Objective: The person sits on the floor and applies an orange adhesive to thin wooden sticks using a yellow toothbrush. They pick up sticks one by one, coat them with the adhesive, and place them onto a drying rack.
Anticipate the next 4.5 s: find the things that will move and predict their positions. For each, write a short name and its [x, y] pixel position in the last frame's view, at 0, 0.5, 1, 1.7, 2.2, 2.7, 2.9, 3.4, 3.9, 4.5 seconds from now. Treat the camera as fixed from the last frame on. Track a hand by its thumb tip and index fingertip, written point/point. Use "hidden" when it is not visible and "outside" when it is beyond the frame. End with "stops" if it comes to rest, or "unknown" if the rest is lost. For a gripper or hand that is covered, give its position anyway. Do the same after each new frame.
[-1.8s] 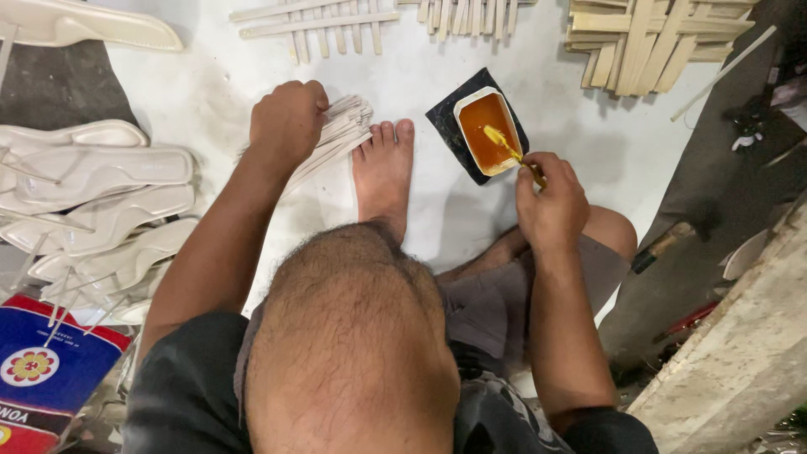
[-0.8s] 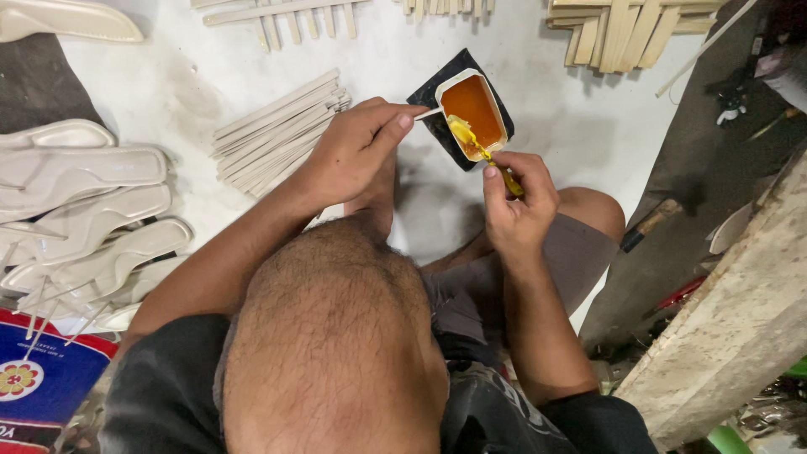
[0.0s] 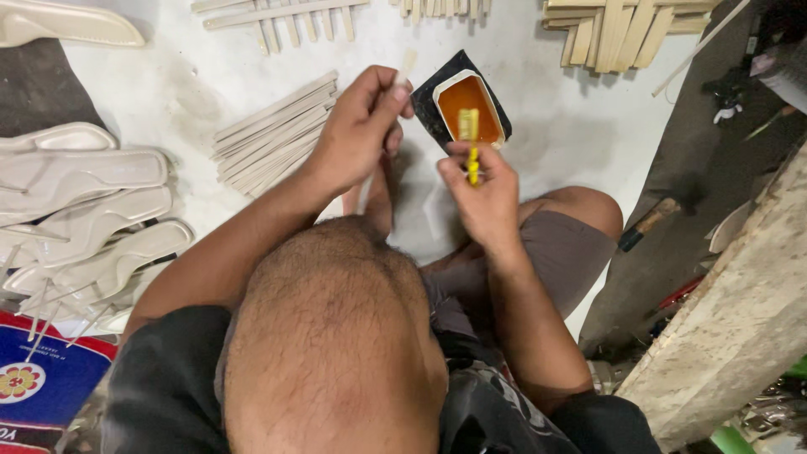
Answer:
yellow toothbrush: [473, 149] [468, 140] [448, 148] [485, 131] [475, 137] [492, 136] [507, 129] [492, 179] [486, 159] [460, 143]
thin pale stick: [385, 132] [368, 84] [333, 69] [445, 104] hidden hidden hidden hidden hidden hidden
thin pale stick: hidden hidden hidden hidden hidden hidden hidden hidden [285, 120] [353, 165]
left hand: [401, 92]/[406, 99] [418, 133]/[417, 123] [400, 98]/[391, 89] [430, 130]/[428, 94] unknown
right hand: [444, 163]/[451, 147] [453, 155]/[459, 143] [460, 162]/[466, 151] [448, 149]/[451, 142] [452, 150]/[463, 133] [474, 149]/[487, 129] [505, 147]/[514, 131] [507, 180]/[508, 166] [495, 170]/[497, 158] [464, 152]/[470, 140]

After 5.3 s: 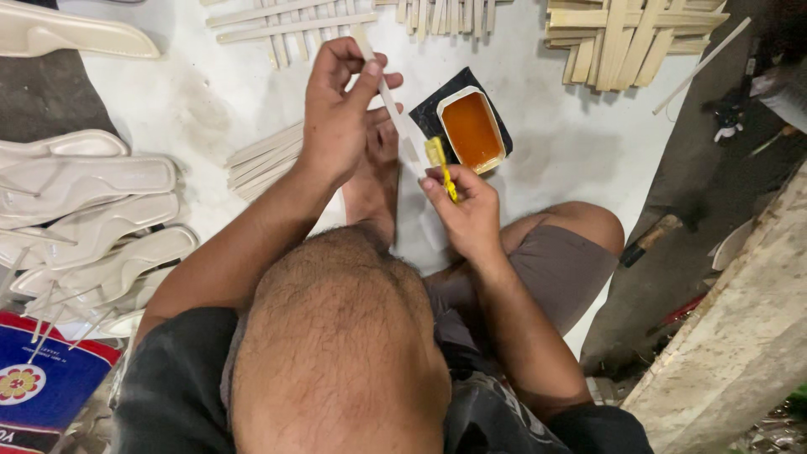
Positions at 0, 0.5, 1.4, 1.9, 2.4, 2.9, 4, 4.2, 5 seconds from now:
yellow toothbrush: [444, 169] [466, 157] [467, 154] [472, 148] [501, 145] [514, 142] [463, 162] [464, 153] [460, 153]
thin pale stick: [392, 111] [337, 91] [417, 124] [438, 103] hidden hidden hidden hidden hidden
thin pale stick: hidden hidden hidden hidden hidden hidden [315, 145] [356, 167] [361, 177]
left hand: [380, 69]/[372, 56] [412, 133]/[408, 122] [432, 193]/[440, 131] [427, 117]/[429, 105] unknown
right hand: [432, 184]/[432, 173] [465, 166]/[474, 152] [444, 174]/[444, 163] [442, 162]/[448, 154] [474, 161]/[485, 145] [507, 155]/[520, 142] [469, 172]/[471, 159] [470, 163]/[474, 151] [474, 162]/[476, 148]

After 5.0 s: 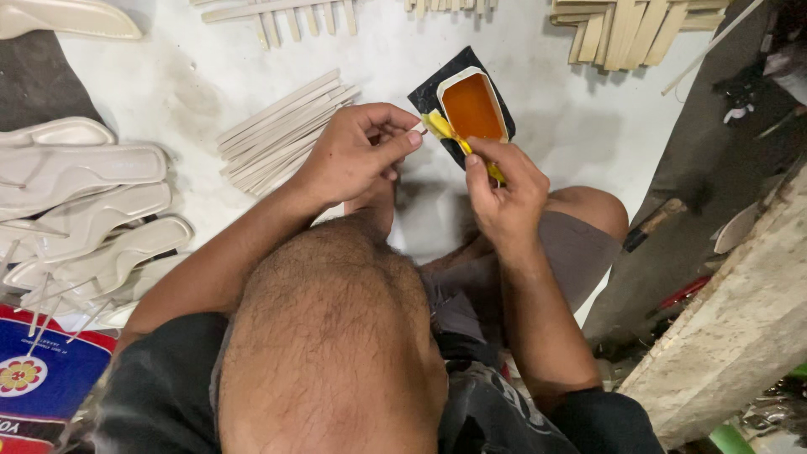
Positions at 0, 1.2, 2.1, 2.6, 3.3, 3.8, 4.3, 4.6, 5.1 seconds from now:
yellow toothbrush: [465, 146] [466, 141] [468, 142] [511, 138] [490, 147] [489, 159] [479, 152] [454, 154] [470, 137]
thin pale stick: [362, 170] [333, 70] [446, 116] hidden hidden hidden hidden hidden hidden
thin pale stick: hidden hidden hidden hidden hidden [339, 143] [379, 157] [398, 127] [373, 95]
left hand: [417, 139]/[418, 131] [409, 98]/[399, 96] [441, 132]/[439, 116] unknown
right hand: [479, 155]/[481, 141] [471, 151]/[477, 138] [443, 156]/[450, 151] [486, 152]/[497, 138] [499, 153]/[503, 138] [492, 172]/[493, 159] [486, 159]/[488, 146] [442, 164]/[445, 151] [456, 152]/[459, 141]

